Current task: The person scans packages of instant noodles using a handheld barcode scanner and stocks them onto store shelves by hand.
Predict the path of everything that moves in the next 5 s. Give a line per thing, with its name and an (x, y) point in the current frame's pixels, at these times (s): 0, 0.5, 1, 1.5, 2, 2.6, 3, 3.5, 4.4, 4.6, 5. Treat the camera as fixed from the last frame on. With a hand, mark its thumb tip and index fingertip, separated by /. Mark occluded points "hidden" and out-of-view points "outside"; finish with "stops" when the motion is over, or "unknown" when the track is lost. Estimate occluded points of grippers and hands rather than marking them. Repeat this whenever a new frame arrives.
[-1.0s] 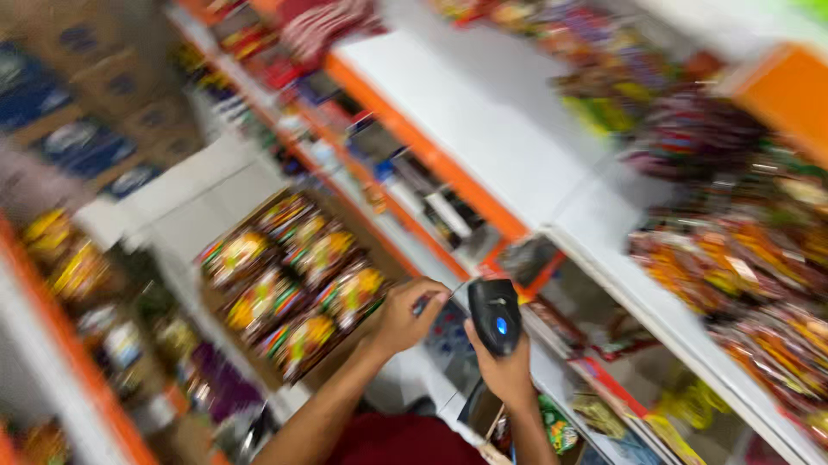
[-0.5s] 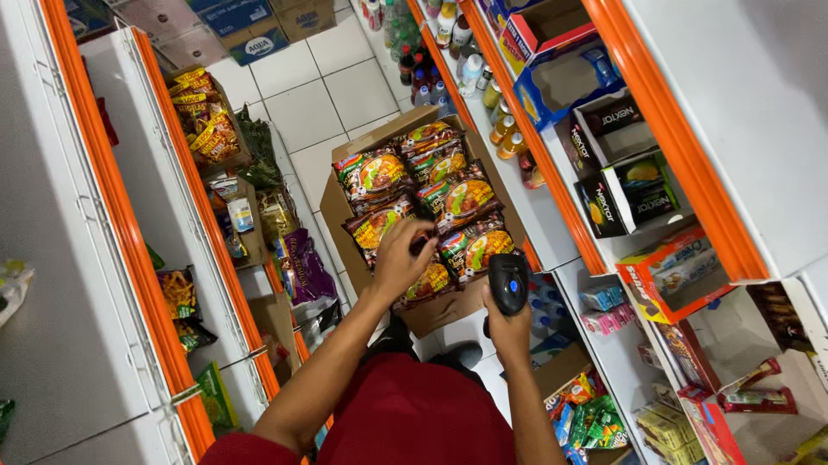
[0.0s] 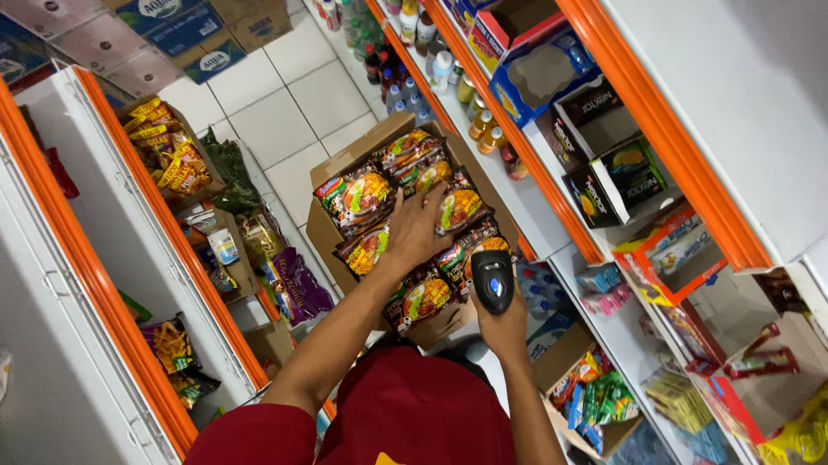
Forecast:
black handheld barcode scanner: (493, 280) (513, 279) (563, 275) (507, 318) (503, 319) (601, 324) (601, 339) (701, 441) outside outside outside
dark brown Indomie noodle packet: (454, 208) (429, 234) (468, 254) (472, 244) (474, 243) (559, 317) (543, 331) (644, 388) outside outside outside
left hand: (451, 242)/(442, 182) (443, 272)/(454, 230) (444, 258)/(452, 242) (441, 252)/(455, 225) (441, 253)/(453, 225) (501, 358)/(527, 320) (492, 306)/(504, 295) (556, 317)/(572, 332) outside outside outside
right hand: (472, 289)/(488, 275) (479, 286)/(489, 272) (509, 280)/(534, 266) (480, 330)/(487, 321) (474, 334)/(481, 327) (558, 353)/(563, 312) (582, 358)/(566, 321) (642, 412)/(680, 413) outside outside outside

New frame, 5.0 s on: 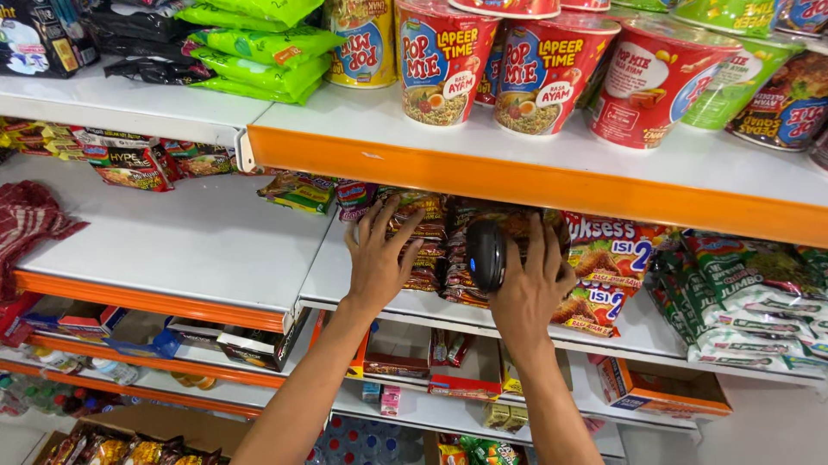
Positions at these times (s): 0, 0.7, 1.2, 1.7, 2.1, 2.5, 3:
black handheld barcode scanner: (486, 256) (461, 267) (393, 361) (290, 406) (296, 403) (305, 397) (336, 373)
dark brown Indomie noodle packet: (191, 432) (191, 432) (191, 432) (191, 432) (221, 410) (190, 416) (253, 413)
left hand: (419, 243)/(421, 214) (417, 247)/(410, 221) (339, 340)/(339, 337) (225, 462)/(212, 454) (269, 432)/(225, 399) (233, 439)/(181, 401) (260, 439)/(260, 418)
right hand: (504, 272)/(509, 241) (482, 300)/(481, 248) (396, 379)/(392, 336) (279, 432)/(289, 406) (277, 424)/(287, 413) (285, 416)/(287, 404) (303, 412)/(316, 384)

